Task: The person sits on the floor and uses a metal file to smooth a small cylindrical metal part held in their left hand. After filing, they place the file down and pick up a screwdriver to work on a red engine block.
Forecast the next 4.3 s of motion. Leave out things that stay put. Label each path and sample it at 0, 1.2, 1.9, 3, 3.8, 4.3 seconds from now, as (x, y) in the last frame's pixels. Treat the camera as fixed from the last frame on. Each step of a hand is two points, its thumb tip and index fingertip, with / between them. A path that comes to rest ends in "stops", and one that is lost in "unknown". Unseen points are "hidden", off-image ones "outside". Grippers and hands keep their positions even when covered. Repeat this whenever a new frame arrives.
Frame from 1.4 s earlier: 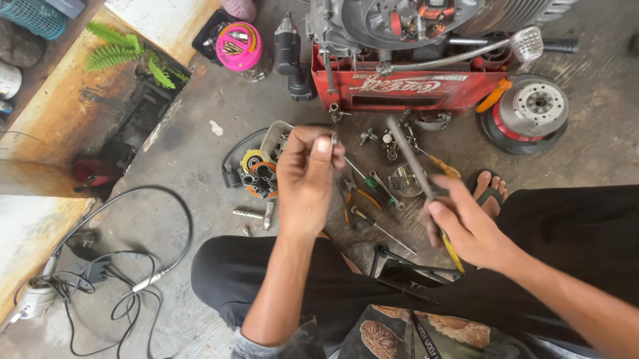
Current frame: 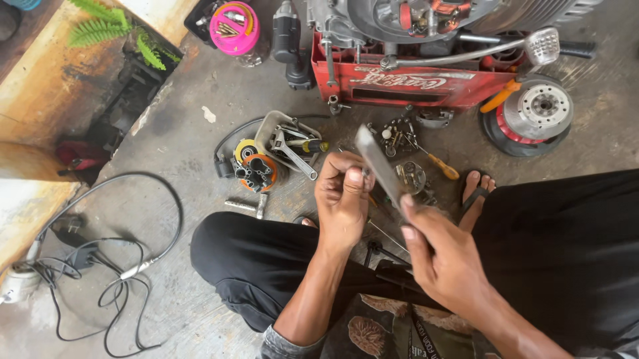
flat metal file with yellow handle: (389, 182) (371, 151) (372, 151) (378, 156) (382, 185) (368, 150)
small cylindrical metal part: (365, 173) (379, 186) (378, 184) (372, 179) (366, 180) (377, 184)
left hand: (357, 166)/(361, 175) (373, 180)/(374, 189) (371, 180)/(373, 185) (364, 173)/(368, 178) (359, 175)/(358, 180) (370, 179)/(371, 187)
right hand: (408, 227)/(393, 200) (394, 203)/(388, 169) (393, 202)/(387, 173) (401, 211)/(389, 181) (404, 234)/(398, 205) (393, 205)/(388, 168)

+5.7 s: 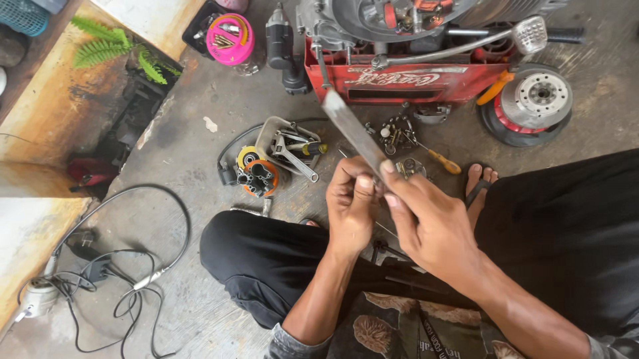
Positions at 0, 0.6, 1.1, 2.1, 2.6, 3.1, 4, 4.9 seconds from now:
flat metal file with yellow handle: (366, 148) (363, 163) (375, 150) (366, 146) (366, 168) (368, 147) (368, 154) (421, 118)
small cylindrical metal part: (375, 182) (369, 177) (367, 174) (362, 174) (364, 175) (365, 177) (373, 176) (384, 182)
left hand: (367, 172)/(374, 183) (364, 168)/(366, 179) (358, 164)/(364, 175) (354, 165)/(360, 177) (360, 170)/(361, 177) (356, 173)/(361, 180) (363, 168)/(371, 176) (378, 179)/(383, 188)
right hand: (393, 195)/(380, 169) (388, 207)/(380, 177) (399, 199)/(386, 170) (390, 197)/(378, 166) (391, 215)/(383, 183) (398, 200)/(390, 167) (397, 201)/(380, 176) (401, 199)/(436, 138)

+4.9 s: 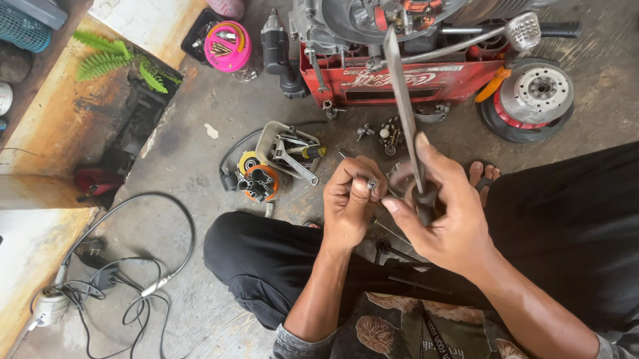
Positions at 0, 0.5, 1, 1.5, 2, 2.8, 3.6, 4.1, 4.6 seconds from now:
flat metal file with yellow handle: (407, 120) (390, 129) (377, 178) (367, 144) (370, 170) (367, 154) (371, 140) (389, 170) (371, 156)
small cylindrical metal part: (371, 184) (380, 188) (362, 177) (371, 176) (365, 175) (376, 178) (376, 178) (371, 171) (382, 184)
left hand: (365, 182)/(372, 190) (369, 184)/(386, 185) (349, 172)/(360, 170) (358, 171)/(365, 180) (357, 171)/(357, 179) (365, 178)/(369, 177) (367, 182)/(371, 181) (362, 174)/(367, 172) (375, 182)/(379, 182)
right hand: (391, 200)/(422, 139) (382, 194)/(409, 152) (403, 219)/(392, 188) (395, 192)/(378, 159) (398, 219)/(389, 183) (400, 205)/(389, 171) (399, 199)/(391, 162) (412, 226)/(408, 185) (399, 209)/(390, 174)

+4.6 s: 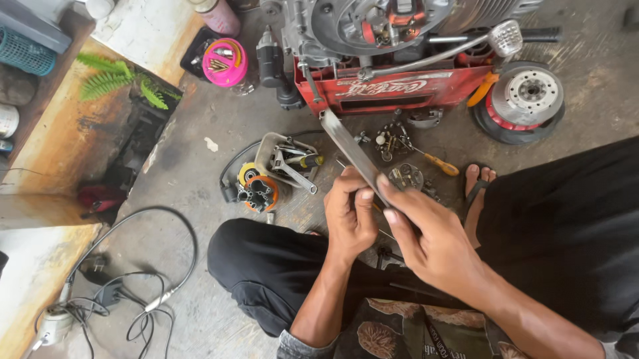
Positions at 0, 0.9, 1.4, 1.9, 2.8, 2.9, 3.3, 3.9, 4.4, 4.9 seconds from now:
flat metal file with yellow handle: (362, 165) (376, 182) (363, 161) (370, 161) (359, 160) (362, 150) (371, 162) (357, 157) (367, 155) (364, 161)
small cylindrical metal part: (373, 190) (361, 179) (370, 185) (360, 179) (369, 181) stops
left hand: (367, 189)/(371, 189) (351, 179)/(356, 179) (362, 181)/(367, 184) (350, 180)/(355, 181) (362, 175)/(365, 183) (354, 174)/(364, 182) (355, 180)/(359, 183) (361, 181)/(366, 181) (353, 178)/(356, 187) (360, 181)/(362, 186)
right hand: (391, 215)/(381, 181) (402, 232)/(393, 197) (392, 207)/(374, 183) (398, 213)/(388, 182) (390, 207)/(374, 181) (391, 198)/(377, 172) (398, 211)/(388, 182) (389, 206)/(377, 175) (394, 210)/(387, 178) (386, 216)/(380, 180)

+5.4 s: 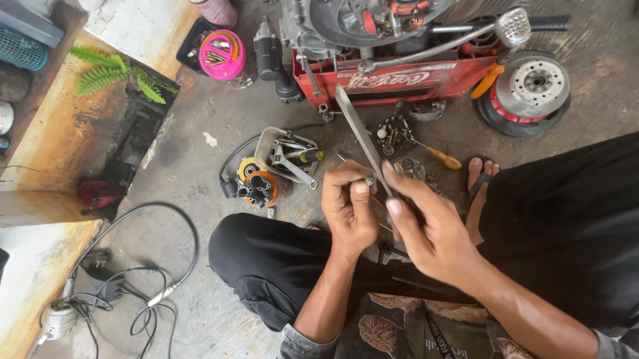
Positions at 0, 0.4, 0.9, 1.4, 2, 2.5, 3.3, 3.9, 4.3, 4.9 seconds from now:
flat metal file with yellow handle: (367, 146) (377, 154) (365, 155) (373, 157) (364, 151) (377, 169) (372, 157) (381, 171) stops
small cylindrical metal part: (369, 182) (369, 179) (371, 178) (367, 172) (369, 175) (354, 166) (378, 176) (367, 173) (372, 179) (370, 188)
left hand: (363, 177)/(369, 182) (361, 175)/(369, 179) (363, 176)/(367, 179) (358, 173)/(364, 177) (360, 175)/(362, 178) (344, 168)/(350, 168) (370, 173)/(372, 178) (358, 172)/(364, 174) (364, 176)/(372, 178) (358, 184)/(367, 184)
right hand: (396, 205)/(383, 170) (406, 213)/(393, 177) (391, 212)/(385, 176) (400, 212)/(391, 179) (393, 205)/(383, 170) (404, 221)/(393, 188) (400, 211)/(389, 176) (407, 224)/(400, 189) (409, 221)/(398, 189) (416, 223)/(402, 187)

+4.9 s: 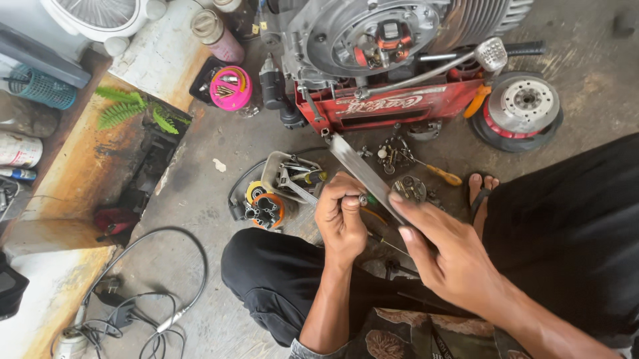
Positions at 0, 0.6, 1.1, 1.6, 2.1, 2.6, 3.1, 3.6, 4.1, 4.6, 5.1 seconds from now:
flat metal file with yellow handle: (374, 184) (364, 169) (372, 183) (361, 176) (371, 173) (369, 182) (395, 137) (407, 127) (380, 182) (376, 153) (377, 184)
small cylindrical metal part: (362, 200) (375, 203) (360, 195) (370, 198) (365, 191) (371, 193) (381, 202) (383, 199) (383, 196) (379, 188) (376, 192)
left hand: (350, 197)/(360, 197) (365, 198)/(375, 202) (351, 193)/(360, 196) (358, 192)/(369, 198) (353, 185)/(366, 193) (361, 187)/(373, 192) (371, 194)/(386, 199) (377, 197)/(388, 194) (377, 189)/(383, 186) (372, 185)/(376, 188) (368, 187)/(370, 187)
right hand: (407, 232)/(393, 199) (397, 218)/(385, 184) (403, 233)/(391, 198) (397, 221)/(378, 194) (404, 218)/(387, 193) (401, 221)/(384, 200) (390, 208)/(375, 193) (391, 199)/(381, 186) (409, 221)/(395, 197) (403, 200)/(388, 173) (406, 227)/(390, 206)

